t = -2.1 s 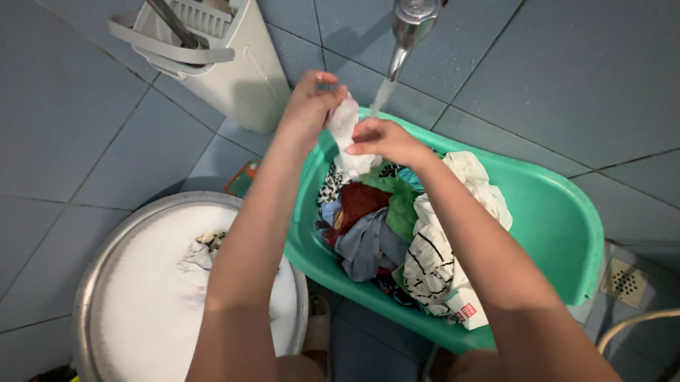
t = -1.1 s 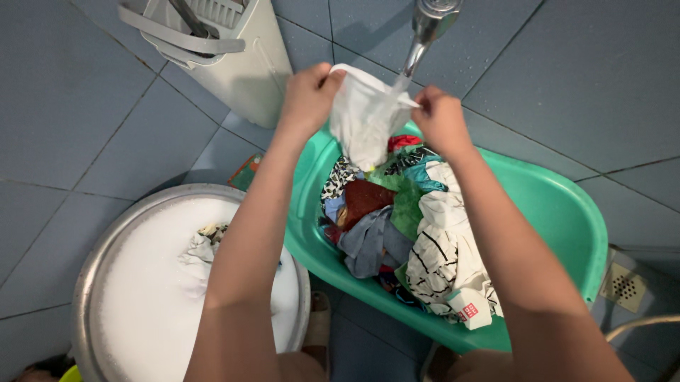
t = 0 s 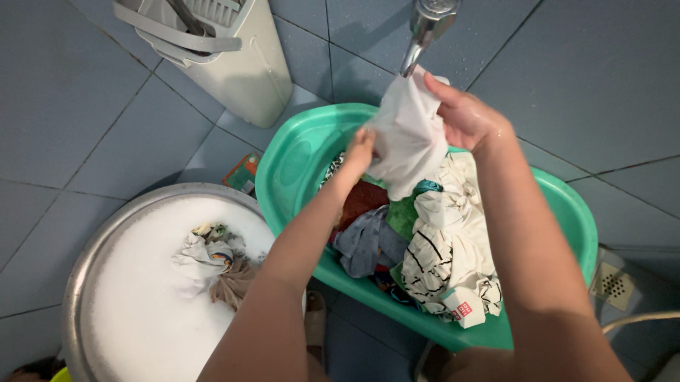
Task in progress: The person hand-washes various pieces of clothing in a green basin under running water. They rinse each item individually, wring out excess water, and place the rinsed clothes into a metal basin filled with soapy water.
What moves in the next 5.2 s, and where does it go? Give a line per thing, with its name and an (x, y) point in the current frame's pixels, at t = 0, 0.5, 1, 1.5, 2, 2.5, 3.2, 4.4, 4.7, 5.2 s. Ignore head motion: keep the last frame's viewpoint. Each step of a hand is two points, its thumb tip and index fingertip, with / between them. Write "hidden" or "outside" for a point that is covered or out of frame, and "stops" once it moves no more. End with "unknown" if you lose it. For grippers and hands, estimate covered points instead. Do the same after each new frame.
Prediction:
small white cloth: (407, 133) (386, 149) (360, 106) (376, 117) (380, 135) (340, 219) (224, 266) stops
white garment with red logo: (457, 231) (457, 231) (457, 231) (457, 231) (457, 231) (457, 231) (451, 232) (406, 164) (405, 150) (386, 153)
left hand: (371, 128)/(368, 125) (372, 87)/(367, 104) (307, 66)/(299, 66) (358, 97)/(359, 93) (364, 111)/(380, 112) (358, 187)/(362, 195) (374, 179)/(372, 161) (392, 159)/(381, 136) (373, 120)/(363, 122) (380, 124)/(368, 101)
right hand: (428, 76)/(402, 93) (415, 156)/(437, 121) (384, 123)/(390, 105) (390, 138)/(374, 119) (374, 123)/(382, 117) (330, 225)/(331, 212) (422, 173)/(422, 167) (417, 113)/(406, 114) (438, 110)/(444, 106) (403, 121)/(393, 117)

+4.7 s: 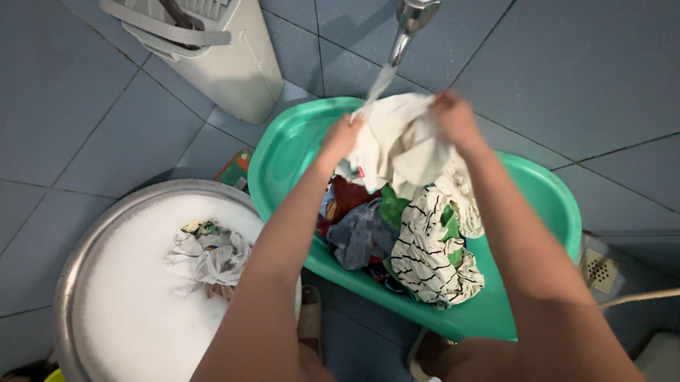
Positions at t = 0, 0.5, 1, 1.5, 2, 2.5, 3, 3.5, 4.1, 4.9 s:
white garment with red logo: (395, 143) (377, 146) (367, 166) (353, 152) (371, 151) (374, 165) (370, 158) (355, 132) (348, 158) (375, 51)
left hand: (364, 116)/(353, 118) (370, 119)/(358, 97) (369, 114)/(360, 116) (353, 111)/(341, 86) (366, 126)/(345, 126) (369, 109)/(362, 104) (359, 102)/(354, 95) (310, 96)/(309, 86) (377, 116)/(368, 98) (300, 16)/(310, 17)
right hand: (427, 104)/(433, 100) (393, 116)/(383, 112) (384, 131)/(381, 124) (362, 114)/(359, 117) (405, 93)/(396, 99) (373, 111)/(364, 108) (372, 105)/(359, 102) (366, 97)/(362, 99) (379, 92)/(384, 87) (364, 83)/(372, 66)

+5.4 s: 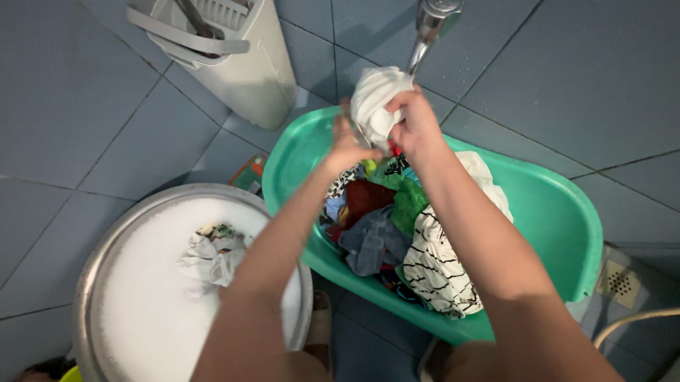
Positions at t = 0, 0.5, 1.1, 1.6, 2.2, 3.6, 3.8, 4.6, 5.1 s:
white garment with red logo: (377, 103) (381, 101) (383, 116) (253, 246) (231, 238) stops
white garment with black stripes: (439, 265) (439, 265) (439, 265) (444, 272) (439, 202) (380, 158) (381, 153) (370, 174) (374, 156)
left hand: (378, 154)/(342, 106) (377, 95)/(368, 82) (394, 109)/(394, 114) (258, 199)/(249, 199) (390, 100)/(392, 104) (387, 138)/(383, 110) (375, 105)/(377, 108) (391, 111)/(391, 108) (356, 121)/(360, 96)
right hand: (389, 104)/(386, 72) (416, 102)/(386, 106) (402, 104)/(401, 103) (424, 238)/(420, 220) (440, 81)/(425, 88) (411, 82)/(391, 84) (401, 99)/(392, 97) (378, 146)/(390, 141) (382, 91)/(374, 98)

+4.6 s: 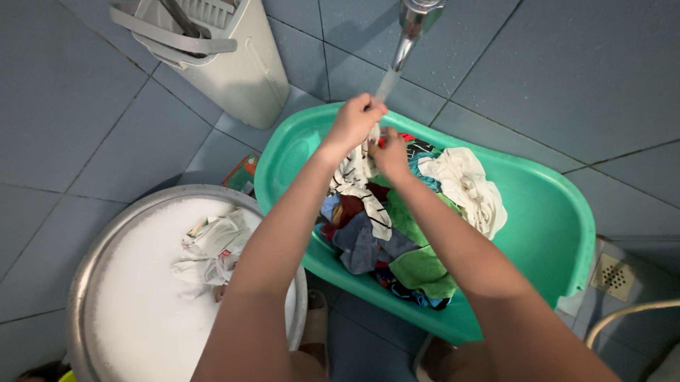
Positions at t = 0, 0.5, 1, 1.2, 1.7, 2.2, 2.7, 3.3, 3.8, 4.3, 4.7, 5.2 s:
white garment with black stripes: (359, 175) (360, 158) (405, 113) (420, 101) (367, 176) (369, 177) (346, 142) (331, 142) (390, 142) (352, 165) (365, 113) (360, 108)
left hand: (382, 110)/(381, 108) (346, 121)/(350, 96) (366, 137)/(374, 125) (380, 138)/(394, 106) (382, 98)/(379, 79) (364, 98)/(361, 87) (301, 126)/(296, 118) (275, 97)/(272, 79) (386, 104)/(391, 95) (363, 62)/(364, 61) (321, 18)/(333, 26) (353, 156)/(322, 108)
right hand: (370, 145)/(383, 140) (371, 90)/(363, 97) (519, 9)/(495, 4) outside (380, 102)/(369, 100) (388, 96)/(371, 97) (367, 115)/(365, 93) (403, 116)/(399, 107) (461, 70)/(457, 58) (348, 122)/(356, 89) (358, 113)/(372, 100) (372, 105)/(372, 78)

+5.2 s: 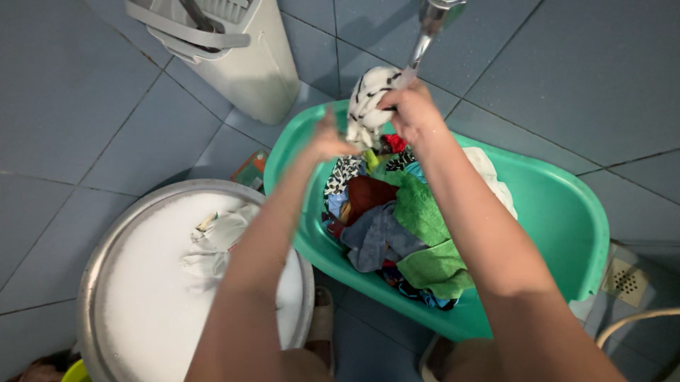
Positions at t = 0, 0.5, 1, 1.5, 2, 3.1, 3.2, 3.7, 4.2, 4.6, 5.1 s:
white garment with black stripes: (372, 103) (391, 95) (399, 114) (360, 129) (301, 186) (194, 216) stops
green towel: (429, 233) (429, 233) (429, 233) (429, 233) (429, 233) (392, 190) (390, 190) (390, 198) (371, 164) (383, 173) (379, 163)
left hand: (359, 152)/(328, 104) (365, 94)/(355, 84) (402, 111)/(401, 85) (356, 105)/(369, 102) (298, 166)/(296, 169) (382, 99)/(378, 85) (380, 99)/(373, 88) (419, 99)/(402, 100) (345, 85)/(358, 87) (381, 76)/(384, 91) (392, 134)/(377, 117)
right hand: (380, 101)/(381, 73) (427, 98)/(420, 82) (428, 86)/(390, 95) (376, 116)/(384, 113) (353, 174)/(358, 170) (392, 97)/(377, 104) (390, 93)/(373, 107) (403, 100)/(385, 102) (387, 79)/(376, 90) (396, 100)/(391, 115) (405, 94)/(400, 92)

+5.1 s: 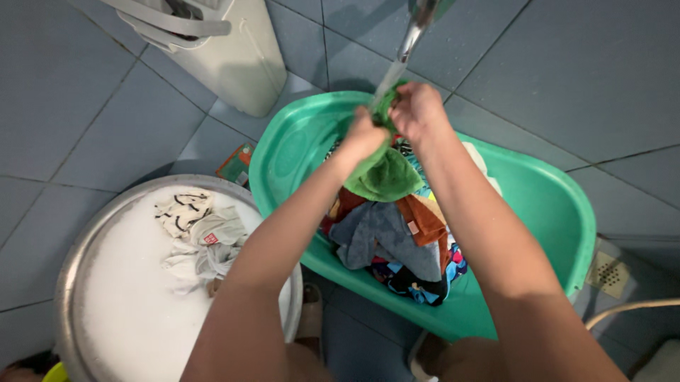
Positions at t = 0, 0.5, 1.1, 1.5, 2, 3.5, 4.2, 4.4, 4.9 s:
green towel: (380, 161) (363, 151) (365, 157) (372, 141) (374, 142) (371, 140) (369, 101) (364, 106) (375, 100)
left hand: (387, 128)/(371, 111) (371, 88)/(371, 92) (390, 81)/(383, 81) (343, 76)/(334, 75) (364, 73)/(365, 95) (372, 112)/(364, 67) (344, 61)/(332, 37) (328, 69)/(316, 70) (365, 67)/(353, 58)
right hand: (401, 88)/(395, 86) (397, 101)/(397, 89) (383, 102)/(376, 101) (379, 95)/(369, 103) (388, 100)/(376, 116) (378, 114)/(380, 109) (367, 116)/(384, 98) (373, 114)/(390, 86) (404, 114)/(397, 94)

